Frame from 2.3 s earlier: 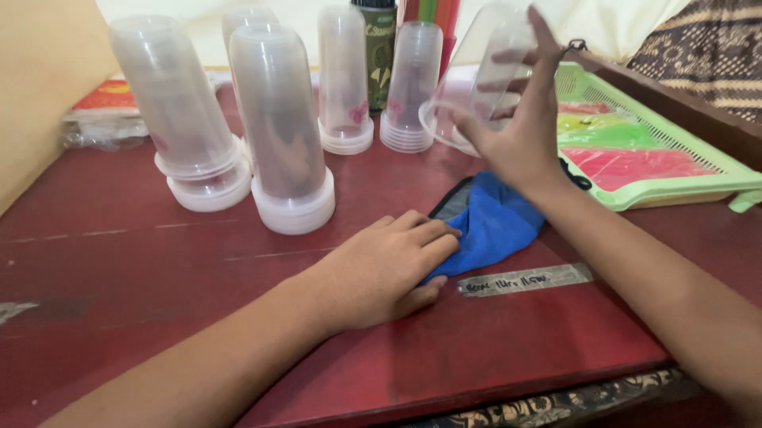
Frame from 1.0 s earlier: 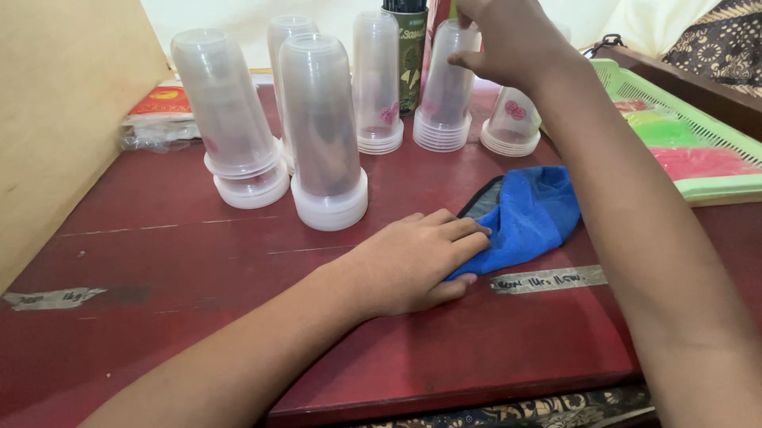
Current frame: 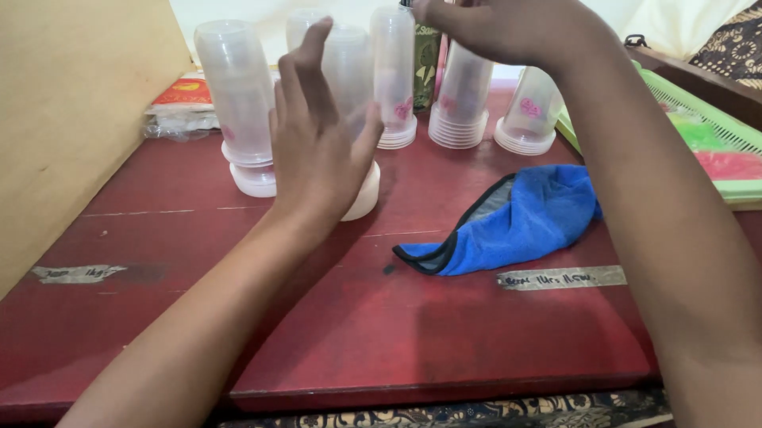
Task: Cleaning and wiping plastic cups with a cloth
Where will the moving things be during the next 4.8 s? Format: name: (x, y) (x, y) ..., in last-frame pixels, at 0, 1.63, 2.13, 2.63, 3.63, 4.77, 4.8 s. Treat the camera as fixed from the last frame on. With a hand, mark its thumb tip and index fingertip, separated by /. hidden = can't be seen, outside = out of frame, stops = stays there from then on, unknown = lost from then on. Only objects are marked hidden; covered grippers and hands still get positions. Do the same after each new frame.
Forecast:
stack of clear plastic cups: (351, 113) (351, 131) (351, 128) (332, 110) (345, 98) stops
stack of clear cups with pink logo: (302, 26) (311, 72) (413, 69) (542, 65) (487, 165) (477, 151) (477, 151)
left hand: (372, 111)/(316, 24) (375, 189)/(324, 216) (377, 199)/(333, 206) (354, 190)/(318, 189) (417, 213)/(457, 118) (416, 204)/(421, 113) (415, 206)/(421, 111)
right hand: (400, 5)/(453, 26) (333, 57)/(326, 16) unknown

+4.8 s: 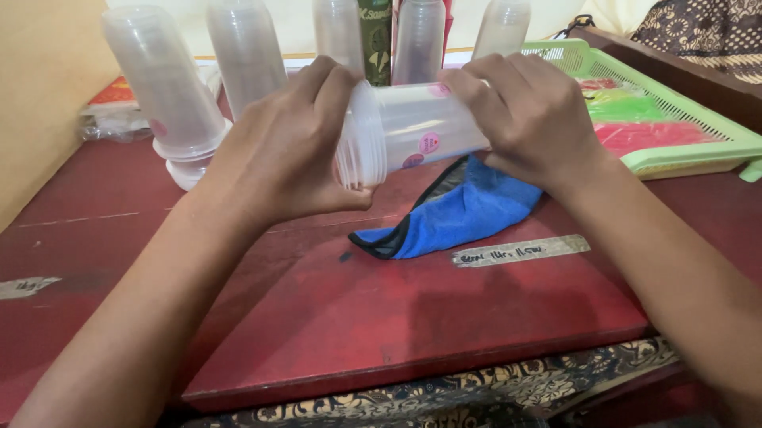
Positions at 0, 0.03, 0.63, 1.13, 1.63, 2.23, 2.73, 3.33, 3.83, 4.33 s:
stack of clear cups with pink logo: (417, 128) (417, 129) (414, 124) (334, 67) (372, 114) (359, 104) (318, 132) (265, 139) (245, 129) (241, 119)
clear plastic cup: hidden hidden hidden (600, 46) (545, 71) (493, 73) (488, 68) (487, 71) (481, 76) (485, 78)
left hand: (361, 185)/(357, 93) (361, 187)/(357, 90) (366, 189)/(340, 120) (351, 100)/(304, 30) (397, 183)/(346, 146) (379, 180)/(332, 96) (331, 216)/(315, 155) (260, 219)/(256, 182) (260, 203)/(246, 181) (319, 189)/(254, 204)
right hand: (466, 106)/(448, 74) (468, 111)/(449, 74) (487, 73)/(486, 57) (547, 50)/(595, 14) (489, 102)/(541, 44) (477, 122)/(509, 48) (481, 120)/(514, 44) (479, 125)/(511, 53) (475, 130)/(505, 62) (471, 133)/(497, 68)

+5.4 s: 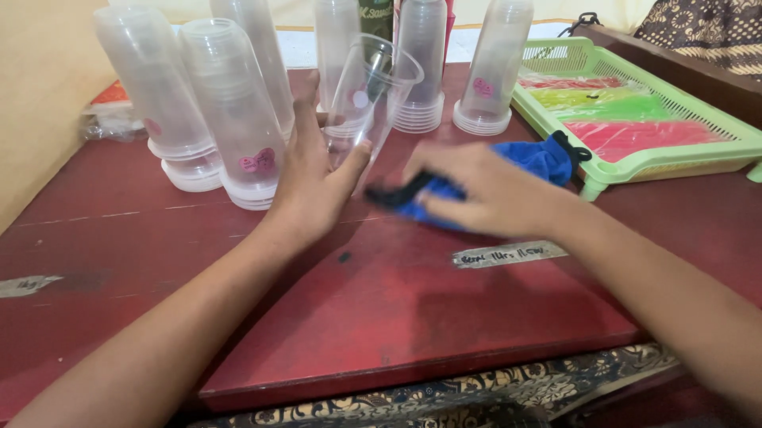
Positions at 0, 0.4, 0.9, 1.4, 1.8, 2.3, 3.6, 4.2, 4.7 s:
blue cloth with black trim: (512, 169) (501, 131) (505, 162) (478, 158) (491, 182) (487, 190) (460, 232) (457, 234) (452, 236)
clear plastic cup: (367, 105) (394, 123) (356, 108) (384, 98) (400, 90) (482, 75) (369, 103) (363, 102) (364, 96)
left hand: (368, 145)/(319, 73) (391, 150)/(362, 108) (373, 160)/(333, 88) (370, 171)/(344, 79) (382, 156)/(375, 55) (404, 165)/(387, 76) (433, 274)/(402, 255) (432, 271)/(404, 250) (421, 204)/(405, 182)
right hand: (428, 201)/(410, 188) (502, 82)/(497, 55) (414, 189)/(383, 165) (451, 138)/(441, 97) (445, 172)/(495, 29) (477, 88)/(508, 47) (360, 148)/(378, 107) (359, 146)/(372, 91) (371, 150)/(375, 96)

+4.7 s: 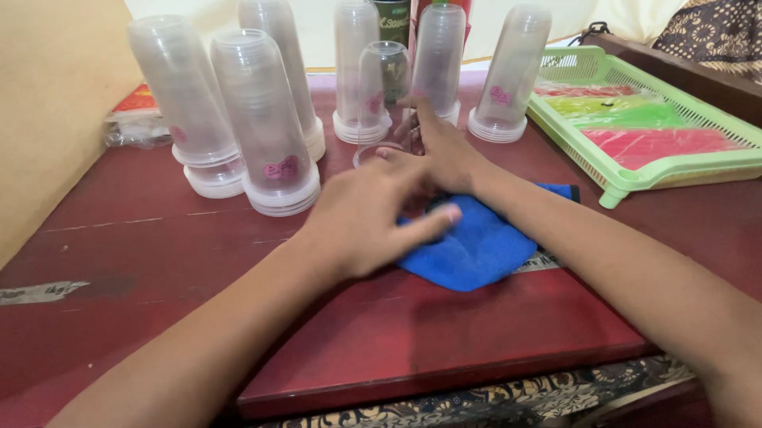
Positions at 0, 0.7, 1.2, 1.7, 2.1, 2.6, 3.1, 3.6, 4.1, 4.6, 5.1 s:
blue cloth with black trim: (476, 244) (477, 239) (477, 239) (477, 239) (477, 239) (463, 262) (523, 218) (503, 169) (467, 200) (502, 164) (469, 190)
clear plastic cup: (385, 105) (529, 107) (543, 115) (510, 100) (405, 111) (363, 89) (380, 102) (429, 143) (406, 129) (437, 142) (426, 123)
left hand: (449, 212)/(429, 191) (398, 186)/(379, 180) (400, 190)/(380, 185) (421, 183)/(398, 126) (397, 159)/(351, 95) (378, 132)/(329, 83) (392, 150)/(350, 93) (424, 184)/(411, 118) (430, 199)/(379, 113) (438, 228)/(418, 110) (437, 212)/(397, 123)
right hand: (390, 158)/(395, 105) (539, 152)/(532, 112) (554, 158)/(546, 122) (522, 131)/(511, 95) (427, 173)/(419, 151) (401, 276)/(380, 239) (496, 197)/(455, 192) (478, 103)/(475, 87) (437, 196)/(401, 170) (500, 95)/(476, 63) (439, 186)/(413, 152)

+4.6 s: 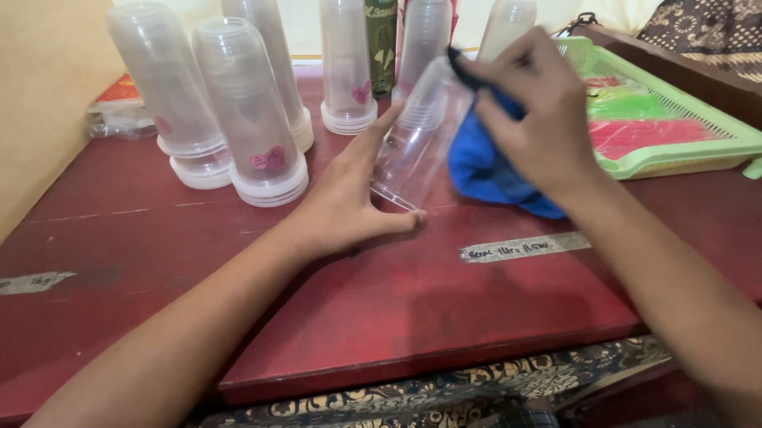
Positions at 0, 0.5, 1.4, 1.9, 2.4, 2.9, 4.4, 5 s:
blue cloth with black trim: (486, 155) (453, 180) (483, 152) (485, 179) (490, 155) (453, 184) (487, 153) (471, 170)
clear plastic cup: (421, 133) (411, 114) (421, 128) (427, 123) (422, 131) (424, 126) (426, 138) (423, 139)
left hand: (422, 217)/(402, 101) (422, 202)/(383, 113) (421, 208)/(401, 93) (421, 216)/(405, 103) (426, 219)/(410, 103) (427, 219)/(406, 97) (434, 226)/(412, 98) (422, 219)/(401, 124)
right hand: (483, 87)/(459, 54) (423, 176)/(397, 143) (482, 80)/(469, 47) (417, 209)/(388, 190) (481, 87)/(473, 55) (436, 179)/(405, 167) (470, 95)/(473, 71) (445, 129)/(425, 111)

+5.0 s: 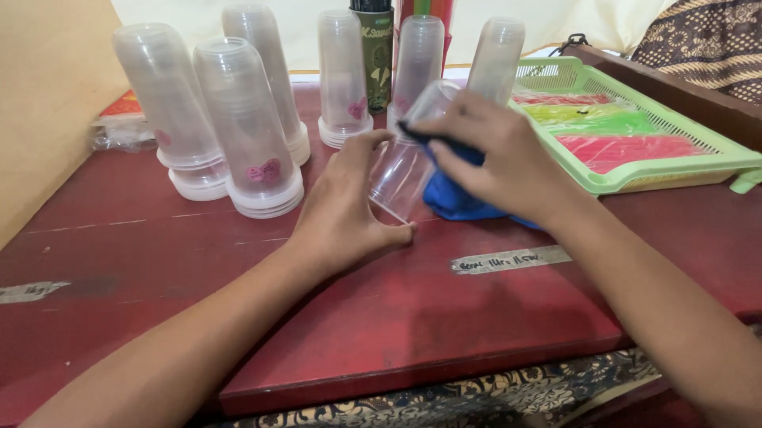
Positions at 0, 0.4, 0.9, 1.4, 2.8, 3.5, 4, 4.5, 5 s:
blue cloth with black trim: (458, 184) (477, 181) (454, 193) (478, 172) (448, 208) (458, 208) stops
clear plastic cup: (412, 155) (418, 159) (409, 156) (414, 152) (406, 150) (398, 154) (401, 157) (392, 161) (398, 144)
left hand: (413, 232)/(391, 139) (409, 233)/(398, 133) (409, 223)/(384, 138) (414, 220)/(394, 130) (408, 217)/(387, 127) (414, 218)/(384, 141) (404, 220)/(394, 143) (400, 231)/(381, 138) (381, 219)/(397, 141)
right hand: (433, 145)/(414, 127) (456, 130)/(439, 109) (425, 162)/(397, 139) (470, 106)/(458, 83) (420, 186)/(389, 166) (433, 164)/(409, 153) (434, 164)/(412, 147) (441, 170)/(419, 160) (442, 169)/(416, 166)

